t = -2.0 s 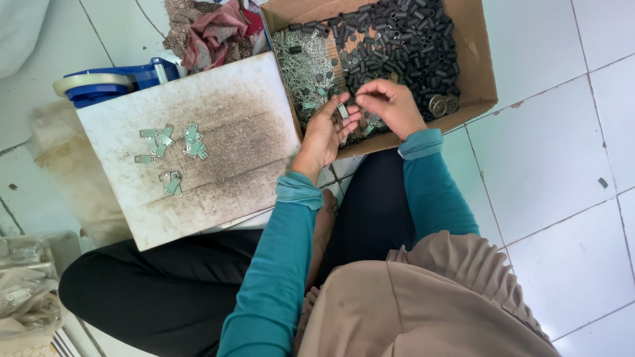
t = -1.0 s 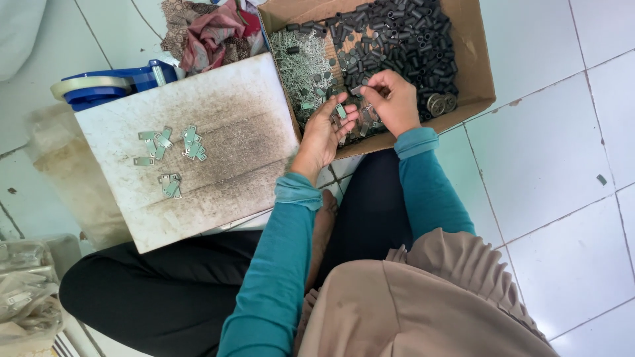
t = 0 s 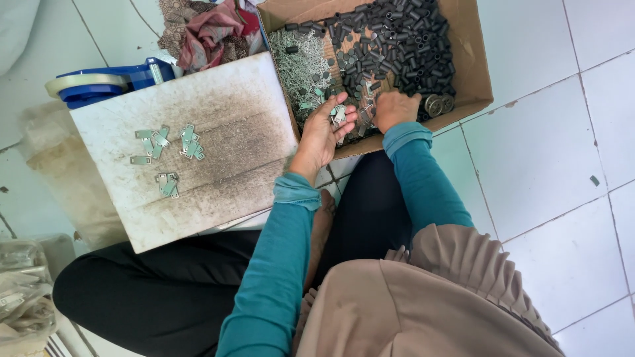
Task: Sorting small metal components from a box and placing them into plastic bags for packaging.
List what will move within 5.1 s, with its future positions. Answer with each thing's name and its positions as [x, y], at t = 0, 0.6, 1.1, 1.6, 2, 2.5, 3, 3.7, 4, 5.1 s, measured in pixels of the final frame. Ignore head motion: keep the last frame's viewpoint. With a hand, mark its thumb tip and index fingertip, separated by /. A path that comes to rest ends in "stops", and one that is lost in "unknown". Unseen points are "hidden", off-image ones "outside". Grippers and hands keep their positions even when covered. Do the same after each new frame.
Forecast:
handful of small metal plates: [337, 115] [339, 114] [338, 111] [340, 112] [342, 111] [342, 110] [340, 113] [303, 151] [235, 188] [194, 170]
left hand: [332, 97]/[343, 95] [332, 96]/[344, 96] [331, 92]/[344, 93] [333, 92]/[346, 92] [334, 93]/[347, 92] [334, 92]/[347, 91] [333, 93]/[345, 92] [279, 140]/[304, 124] [204, 188]/[228, 165] [137, 208]/[141, 190]
right hand: [384, 110]/[386, 116] [356, 89]/[356, 86] [363, 96]/[365, 93] [379, 118]/[379, 121] [374, 121]/[376, 123] [367, 107]/[372, 95] [366, 108]/[369, 99] [353, 131]/[352, 127] [266, 182]/[266, 175] [206, 175]/[199, 165]

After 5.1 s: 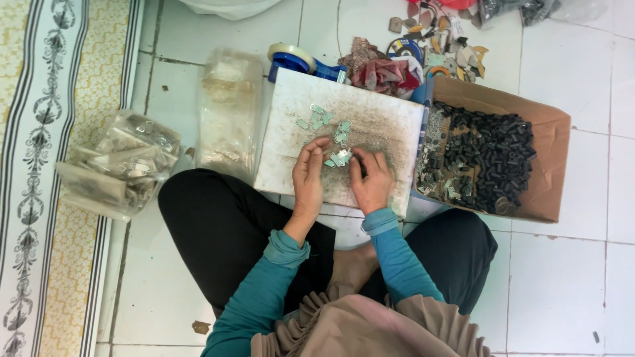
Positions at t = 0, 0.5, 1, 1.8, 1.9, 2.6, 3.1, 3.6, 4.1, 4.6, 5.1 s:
small clear plastic bag: hidden hidden hidden hidden hidden [234, 117] [232, 122] [219, 96] [252, 170] [331, 241] [336, 237]
clear pack of plastic bags: [229, 114] [229, 114] [229, 114] [210, 84] [198, 84] [166, 84] [201, 84] [225, 104] stops
left hand: [317, 149]/[327, 139] [226, 145]/[222, 131] [223, 127]/[205, 110] [184, 104]/[158, 80] [172, 107]/[142, 86] [120, 76]/[99, 60] [164, 82]/[122, 75] [221, 114]/[183, 97] [252, 188]/[245, 175] [314, 241]/[319, 229] [371, 256]/[368, 221]
right hand: [350, 159]/[352, 150] [313, 165]/[306, 158] [241, 139]/[234, 123] [234, 138]/[234, 119] [227, 134]/[233, 106] [251, 102]/[243, 107] [242, 107]/[236, 104] [233, 123]/[224, 114] [302, 182]/[296, 171] [362, 233]/[359, 221] [352, 255]/[355, 247]

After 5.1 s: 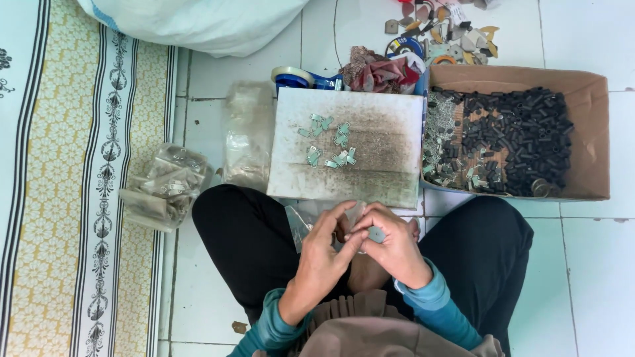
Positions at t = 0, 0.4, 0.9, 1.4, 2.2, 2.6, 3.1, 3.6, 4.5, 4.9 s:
small clear plastic bag: [332, 224] [343, 226] [333, 223] [318, 189] [331, 180] [301, 184] [305, 186] [301, 184] [307, 180] [292, 180]
left hand: [363, 236]/[355, 204] [329, 228]/[330, 201] [314, 220]/[318, 202] [299, 190]/[304, 170] [309, 187]/[317, 160] [274, 195]/[277, 168] [287, 197]/[288, 171] [281, 194]/[282, 165] [287, 195]/[288, 161] [270, 196]/[269, 161]
right hand: [355, 242]/[355, 234] [355, 230]/[364, 227] [351, 162]/[355, 152] [347, 162]/[350, 157] [345, 166]/[346, 159] [339, 152]/[338, 147] [335, 152]/[337, 149] [333, 146]/[334, 140] [347, 155]/[337, 154] [358, 133]/[359, 123]

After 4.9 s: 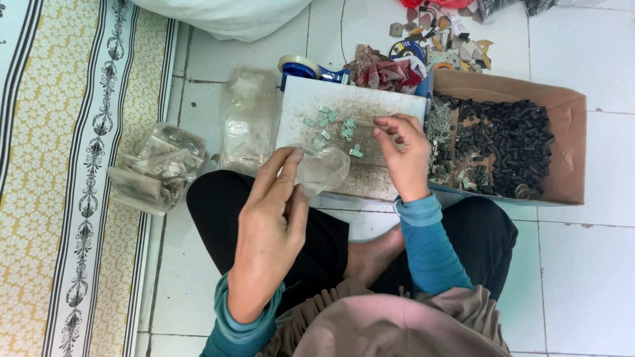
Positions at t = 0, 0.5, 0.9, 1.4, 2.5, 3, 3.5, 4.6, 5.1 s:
small clear plastic bag: [322, 171] [337, 174] [354, 172] [344, 180] [341, 174] [306, 191] [339, 182] [325, 183] [340, 176]
left hand: [297, 187]/[301, 149] [313, 196]/[317, 160] [329, 184]/[335, 151] [319, 195]/[324, 157] [315, 187]/[318, 151] [287, 223]/[281, 179] [321, 203]/[323, 165] [304, 203]/[305, 163] [326, 190]/[327, 156]
right hand: [374, 131]/[376, 121] [360, 159]/[364, 153] [399, 141]/[393, 141] [374, 138]/[375, 129] [359, 147]/[361, 134] [348, 140]/[346, 129] [363, 146]/[361, 139] [359, 152]/[364, 140] [384, 139]/[388, 135]

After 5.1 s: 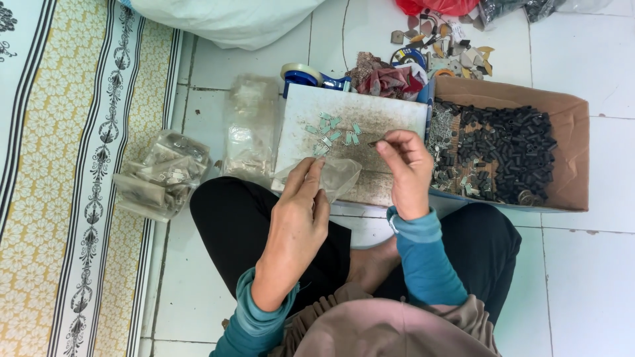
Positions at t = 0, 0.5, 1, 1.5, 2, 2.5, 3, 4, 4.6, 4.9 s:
small clear plastic bag: [334, 178] [321, 185] [335, 182] [331, 188] [341, 181] [329, 196] [330, 189] [323, 188] [323, 184] [329, 188]
left hand: [321, 193]/[322, 159] [302, 210]/[299, 172] [319, 202]/[320, 167] [312, 209]/[313, 172] [321, 195]/[321, 159] [309, 227]/[307, 181] [313, 212]/[310, 173] [307, 210]/[305, 173] [308, 199]/[303, 164] [311, 210]/[306, 171]
right hand: [380, 142]/[384, 138] [373, 132]/[375, 123] [359, 146]/[355, 131] [363, 146]/[363, 139] [359, 170]/[356, 162] [371, 128]/[369, 118] [361, 134]/[363, 130] [360, 134]/[362, 126] [351, 149]/[347, 135] [357, 148]/[351, 130]

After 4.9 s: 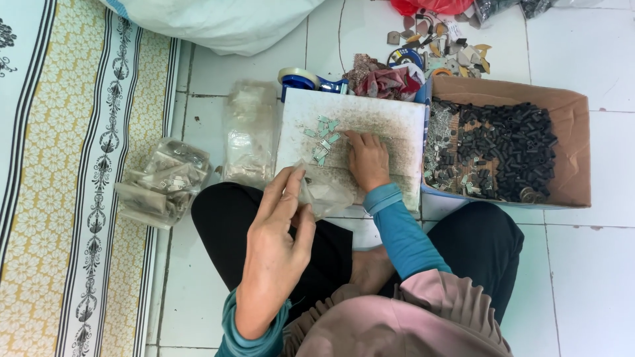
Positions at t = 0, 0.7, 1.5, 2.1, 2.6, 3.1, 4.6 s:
small clear plastic bag: [325, 190] [340, 176] [324, 197] [325, 187] [323, 188] [315, 185] [301, 187]
left hand: [308, 213]/[303, 174] [323, 188]/[320, 150] [297, 214]/[307, 180] [300, 197]/[309, 157] [302, 205]/[307, 166] [294, 202]/[297, 164] [277, 211]/[277, 170]
right hand: [355, 150]/[349, 132] [353, 169]/[355, 140] [354, 132]/[352, 122] [350, 127]/[353, 126] [350, 138]/[356, 135] [366, 155]/[365, 151] [453, 139]/[460, 141]

